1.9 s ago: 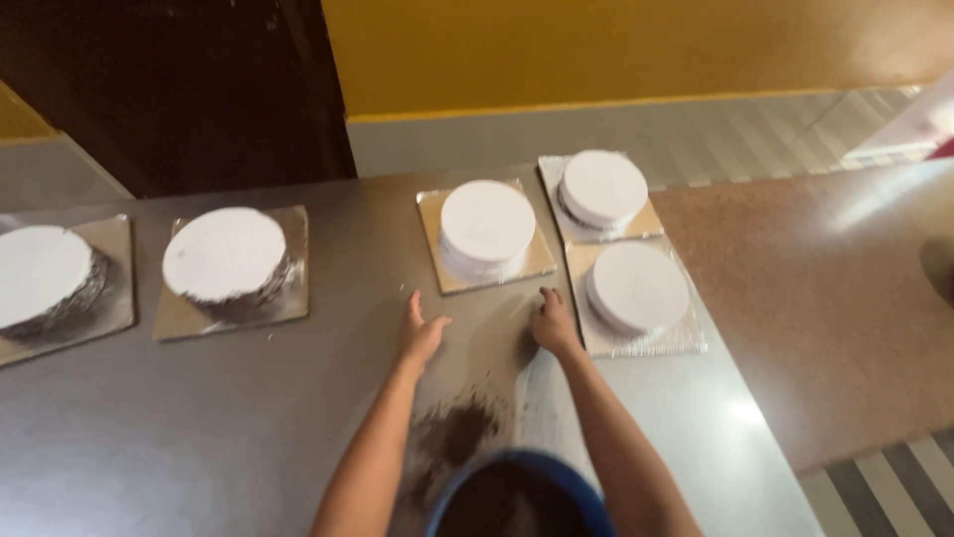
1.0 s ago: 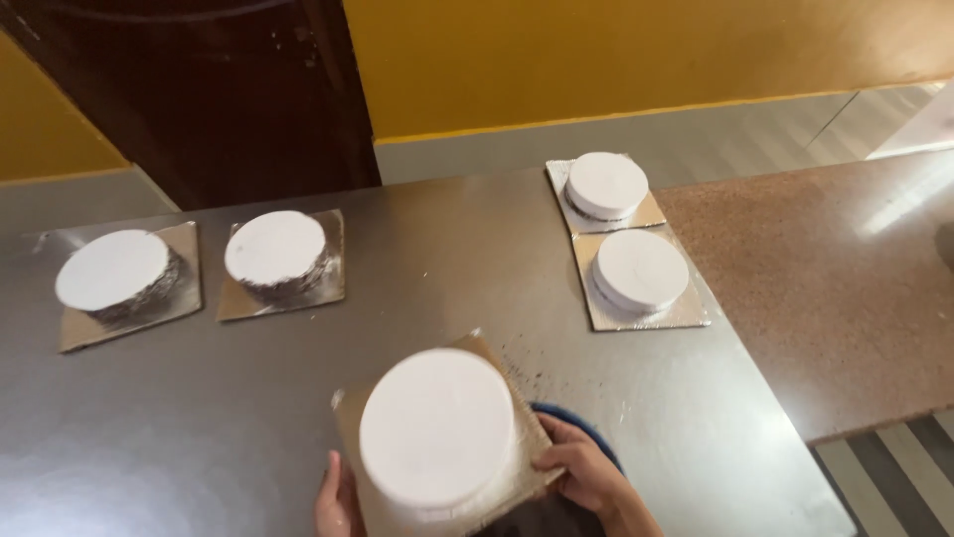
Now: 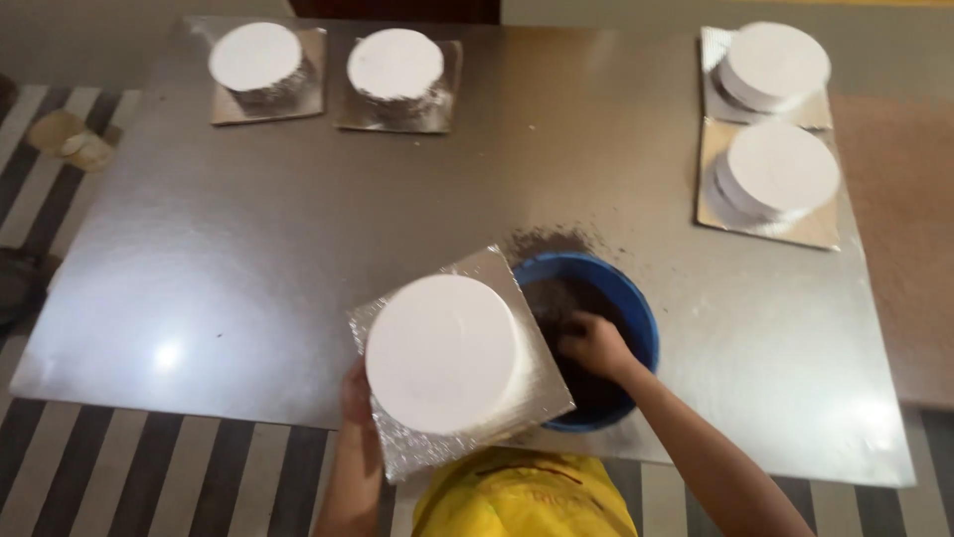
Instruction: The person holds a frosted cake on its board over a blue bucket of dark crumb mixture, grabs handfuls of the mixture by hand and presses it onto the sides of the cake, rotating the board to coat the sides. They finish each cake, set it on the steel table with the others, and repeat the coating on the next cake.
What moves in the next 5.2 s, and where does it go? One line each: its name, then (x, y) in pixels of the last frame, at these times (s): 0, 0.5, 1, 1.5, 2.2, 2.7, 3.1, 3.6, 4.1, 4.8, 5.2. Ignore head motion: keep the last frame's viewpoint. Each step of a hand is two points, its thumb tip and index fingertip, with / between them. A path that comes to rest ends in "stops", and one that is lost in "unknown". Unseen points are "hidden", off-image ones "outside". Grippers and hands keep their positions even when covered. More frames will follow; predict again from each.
white frosted cake on foil board: (446, 355) (473, 336) (494, 316) (475, 288) (490, 382) (439, 364) (451, 344) (498, 327) (483, 310) (528, 343) (477, 382)
left hand: (372, 356)/(390, 343) (396, 321)/(419, 317) (409, 273)/(434, 278) (396, 307)/(413, 289) (399, 366)/(436, 361) (374, 372)/(386, 363) (371, 320)/(400, 312) (412, 349)/(442, 328) (405, 279)/(432, 275) (419, 421)/(447, 377) (390, 365)/(423, 355)
right hand: (561, 351)/(560, 330) (596, 305)/(560, 290) (592, 285)/(580, 257) (575, 337)/(563, 308) (547, 288)/(547, 279) (564, 395)/(559, 347) (593, 300)/(572, 300) (622, 313)/(601, 285) (595, 320)/(572, 294) (591, 294)/(565, 288) (547, 301)/(562, 294)

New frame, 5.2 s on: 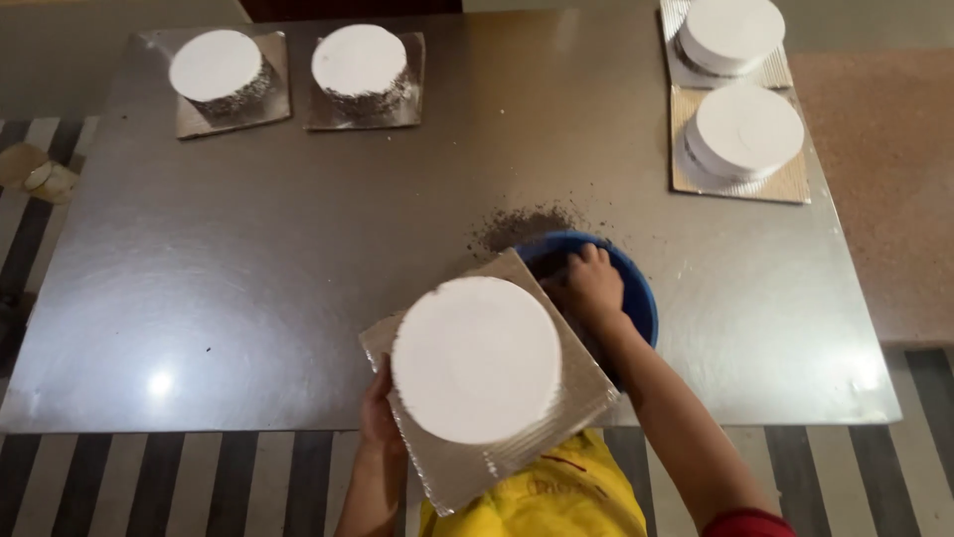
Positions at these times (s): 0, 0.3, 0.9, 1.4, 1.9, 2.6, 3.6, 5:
white frosted cake on foil board: (477, 364) (451, 358) (454, 330) (496, 297) (482, 282) (528, 325) (454, 332) (487, 287)
left hand: (388, 356)/(421, 345) (367, 351)/(394, 335) (375, 300)/(402, 294) (416, 315)/(443, 292) (411, 253)/(438, 245) (406, 389)/(459, 356) (377, 323)/(397, 312) (421, 284)/(446, 271)
right hand: (538, 278)/(553, 270) (561, 340)/(558, 298) (595, 265)/(574, 268) (618, 265)/(602, 246) (596, 296)/(569, 267) (575, 263)/(555, 253) (582, 325)/(578, 314) (600, 334)/(580, 304)

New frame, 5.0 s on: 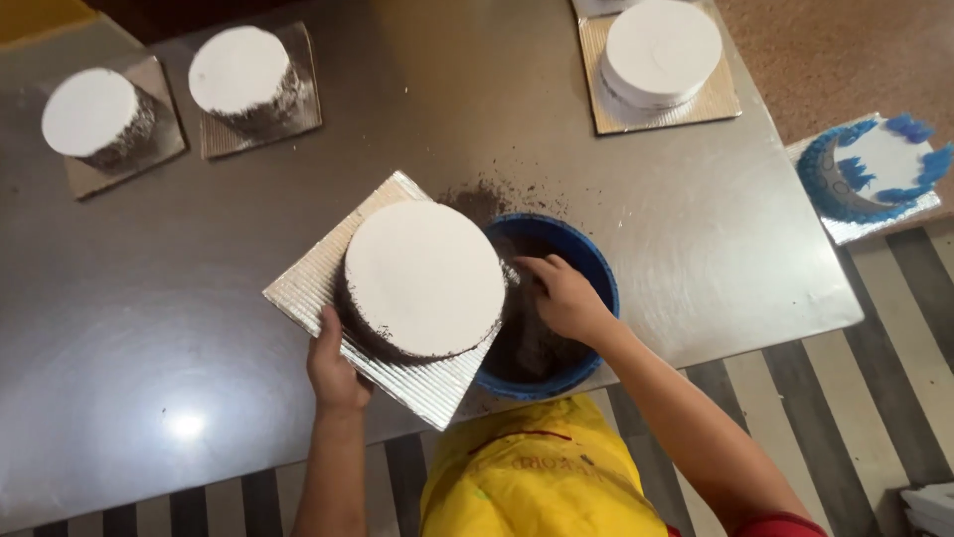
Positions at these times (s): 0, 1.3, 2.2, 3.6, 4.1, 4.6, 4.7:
white frosted cake on foil board: (417, 285) (249, 281) (220, 235) stops
white frosted cake on foil board: (660, 55) (660, 55) (658, 55) (359, 380) (396, 369) (400, 361) (422, 351)
left hand: (331, 307)/(361, 284) (207, 344)/(224, 316) (592, 125)/(570, 113) (315, 456)/(324, 432) (324, 414)/(339, 393) (314, 377)/(336, 362) (334, 361)/(356, 345)
right hand: (541, 305)/(516, 279) (597, 346)/(594, 342) (717, 120)/(748, 100) (503, 351)/(507, 305) (518, 373)/(503, 356) (511, 250)/(483, 263) (517, 235)/(474, 255)

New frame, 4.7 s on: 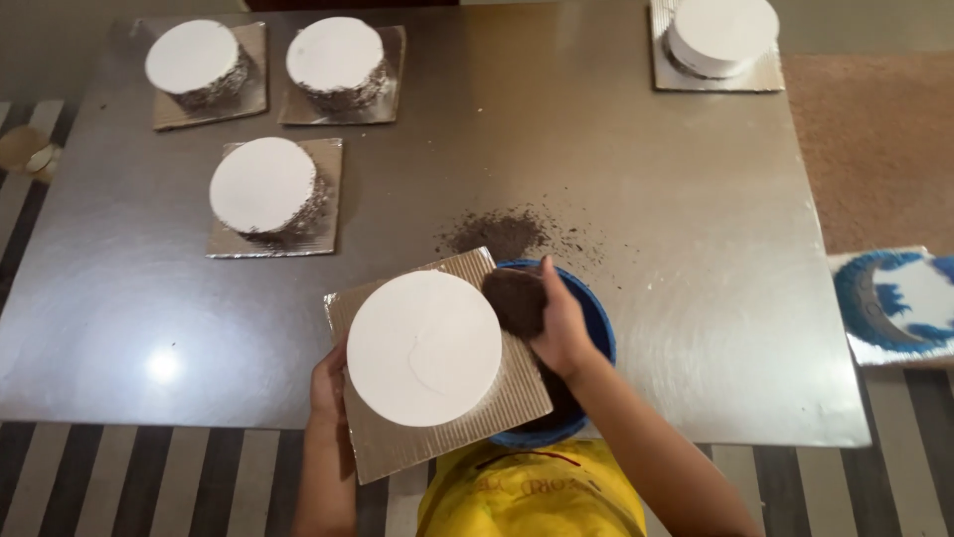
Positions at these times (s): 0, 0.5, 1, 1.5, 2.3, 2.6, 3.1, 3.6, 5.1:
white frosted cake on foil board: (426, 352) (458, 322) (439, 299) (458, 352) (405, 385) (425, 364) (443, 332) (474, 304) (416, 361)
left hand: (341, 339)/(364, 329) (365, 312)/(392, 307) (356, 308)/(374, 296) (342, 452)/(389, 385) (340, 405)/(349, 383) (353, 367)/(368, 352) (357, 316)/(381, 308) (375, 308)/(400, 298) (329, 372)/(362, 354)
right hand: (548, 268)/(502, 276) (546, 277)/(540, 256) (543, 331)/(521, 308) (531, 270)/(514, 261) (519, 356)/(521, 304) (528, 349)/(525, 324) (554, 264)/(518, 261) (558, 252)/(548, 237) (528, 326)/(519, 306)

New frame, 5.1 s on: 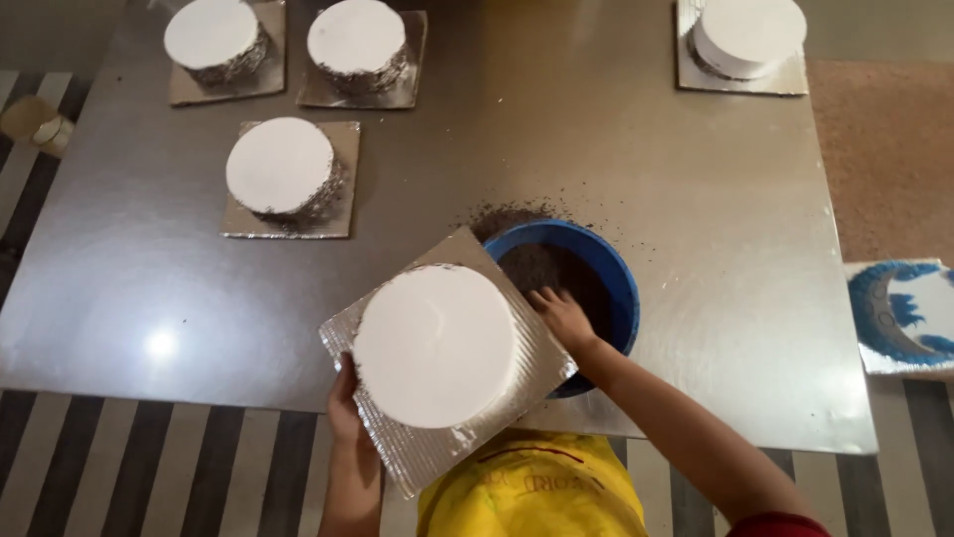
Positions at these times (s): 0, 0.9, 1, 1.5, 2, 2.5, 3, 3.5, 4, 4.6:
white frosted cake on foil board: (438, 349) (465, 329) (471, 317) (485, 306) (471, 276) (514, 335) (445, 358) (442, 346) (469, 318) (486, 302)
left hand: (345, 357)/(378, 340) (373, 303)/(404, 296) (379, 305)/(411, 294) (385, 283)/(415, 280) (382, 303)/(398, 280) (370, 403)/(425, 359) (357, 364)/(390, 350) (352, 333)/(383, 321) (383, 318)/(413, 307) (392, 272)/(424, 268)
right hand: (540, 322)/(532, 301) (581, 263)/(543, 263) (592, 279)/(547, 269) (581, 264)/(570, 237) (569, 315)/(552, 278) (556, 261)/(536, 256) (545, 327)/(537, 300) (556, 337)/(557, 323) (593, 299)/(553, 278) (579, 303)/(562, 280)

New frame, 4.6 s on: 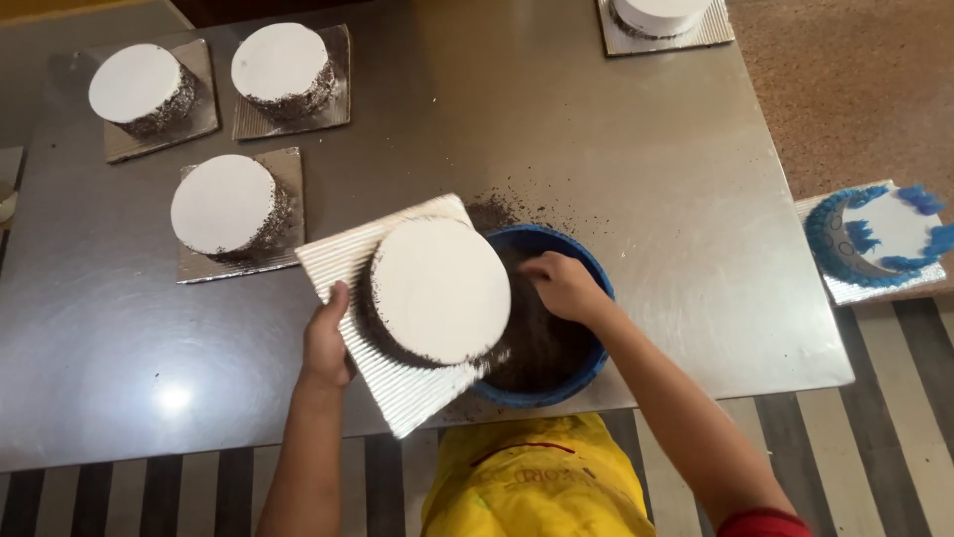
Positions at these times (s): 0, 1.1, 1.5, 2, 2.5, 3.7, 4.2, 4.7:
white frosted cake on foil board: (434, 295) (415, 276) (434, 105) (428, 52) stops
white frosted cake on foil board: (662, 12) (662, 12) (662, 12) (662, 12) outside hidden hidden (388, 371)
left hand: (339, 282)/(374, 272) (324, 297)/(355, 284) (390, 143)/(412, 132) (453, 132)/(449, 127) (621, 65)/(583, 49) unknown
right hand: (537, 281)/(517, 260) (634, 337)/(623, 332) (652, 385)/(645, 376) (675, 306)/(671, 299) (693, 54)/(739, 24) (482, 278)/(500, 246) (488, 376)/(494, 332) (490, 349)/(486, 360)

